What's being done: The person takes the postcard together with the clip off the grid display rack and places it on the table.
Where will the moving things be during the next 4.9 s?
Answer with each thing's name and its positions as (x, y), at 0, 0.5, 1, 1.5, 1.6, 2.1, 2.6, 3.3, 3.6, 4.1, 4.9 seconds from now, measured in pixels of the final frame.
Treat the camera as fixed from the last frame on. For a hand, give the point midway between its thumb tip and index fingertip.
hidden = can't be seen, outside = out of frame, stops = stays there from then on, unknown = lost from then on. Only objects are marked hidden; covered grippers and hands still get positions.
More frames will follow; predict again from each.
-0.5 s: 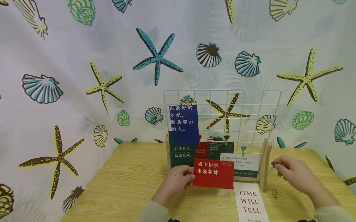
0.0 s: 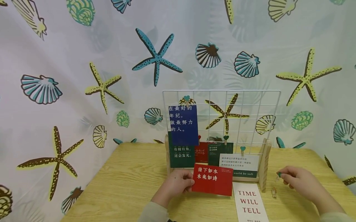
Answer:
red postcard with large white Chinese text: (212, 180) (212, 184) (212, 189) (212, 190) stops
wooden clip with green heart: (279, 175) (281, 188) (279, 192) (284, 194) stops
left hand: (183, 175) (183, 179) (183, 183) (182, 185) (182, 185) (182, 183) (183, 180) (184, 175) (184, 170) (176, 158) (171, 148)
right hand: (259, 167) (261, 178) (260, 180) (260, 180) (260, 180) (261, 178) (260, 175) (258, 167) (254, 165) (244, 163) (226, 148)

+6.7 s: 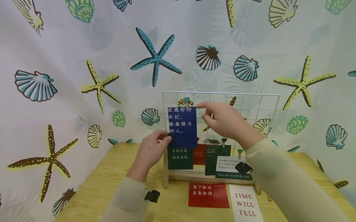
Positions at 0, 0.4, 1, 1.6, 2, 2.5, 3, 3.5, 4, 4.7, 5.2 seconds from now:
blue postcard with white Chinese text: (182, 128) (182, 128) (183, 128) (182, 127) (182, 127) (181, 127) (181, 127) (181, 127) (182, 131) (181, 138) (182, 145)
wooden clip with teal heart: (187, 102) (187, 102) (186, 101) (187, 101) (188, 101) (188, 104) (187, 105) (187, 104) (188, 105) (198, 115) (208, 121)
left hand: (162, 132) (162, 130) (163, 129) (164, 129) (163, 130) (163, 129) (162, 130) (162, 130) (162, 133) (160, 140) (161, 147)
right hand: (188, 111) (179, 102) (175, 100) (177, 103) (178, 104) (178, 102) (177, 103) (177, 103) (179, 104) (187, 112) (196, 117)

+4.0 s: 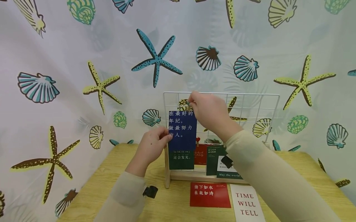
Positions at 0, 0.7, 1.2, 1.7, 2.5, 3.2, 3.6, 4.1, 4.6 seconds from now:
blue postcard with white Chinese text: (182, 131) (182, 138) (183, 145) (182, 152) (180, 165) (175, 180) (174, 191) (174, 203) (174, 208)
wooden clip with teal heart: (189, 105) (199, 115) (208, 121) (221, 130) (240, 147) (260, 159) (274, 166) (281, 176) (285, 184)
left hand: (163, 134) (162, 140) (162, 147) (161, 153) (158, 163) (156, 177) (155, 185) (154, 194) (154, 201)
right hand: (180, 104) (187, 113) (197, 118) (209, 126) (226, 141) (243, 152) (255, 158) (261, 168) (264, 175)

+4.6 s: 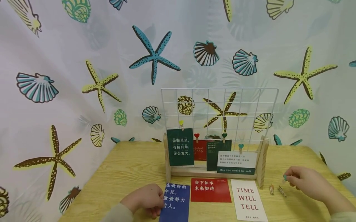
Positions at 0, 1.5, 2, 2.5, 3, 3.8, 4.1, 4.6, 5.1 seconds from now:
wooden clip with teal heart: (285, 179) (290, 194) stops
left hand: (155, 197) (153, 191) (156, 182) (159, 172) (158, 165) (160, 157) (161, 154) stops
right hand: (264, 171) (266, 177) (259, 171) (251, 168) (240, 166) (221, 157) (212, 153) (192, 136) (176, 124)

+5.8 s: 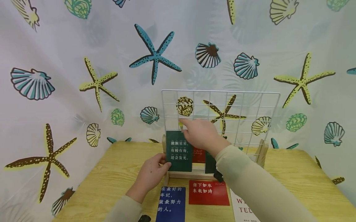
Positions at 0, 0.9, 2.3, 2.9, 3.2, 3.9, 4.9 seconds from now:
dark green postcard with three lines of Chinese text: (179, 151) (179, 149) (178, 149) (178, 150) (177, 151) (175, 152) (162, 156)
wooden clip with yellow heart: (181, 126) (183, 125) (184, 128) (185, 127) (187, 128) (192, 132) (215, 145)
left hand: (162, 155) (161, 155) (159, 153) (158, 155) (157, 155) (155, 157) (144, 161)
right hand: (171, 124) (173, 123) (174, 124) (176, 124) (178, 124) (182, 127) (203, 140)

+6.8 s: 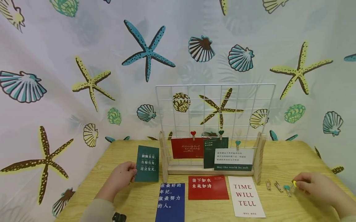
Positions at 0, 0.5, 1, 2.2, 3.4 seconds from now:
dark green postcard with three lines of Chinese text: (147, 164) (148, 170) stops
wooden clip with yellow heart: (294, 186) (297, 193) stops

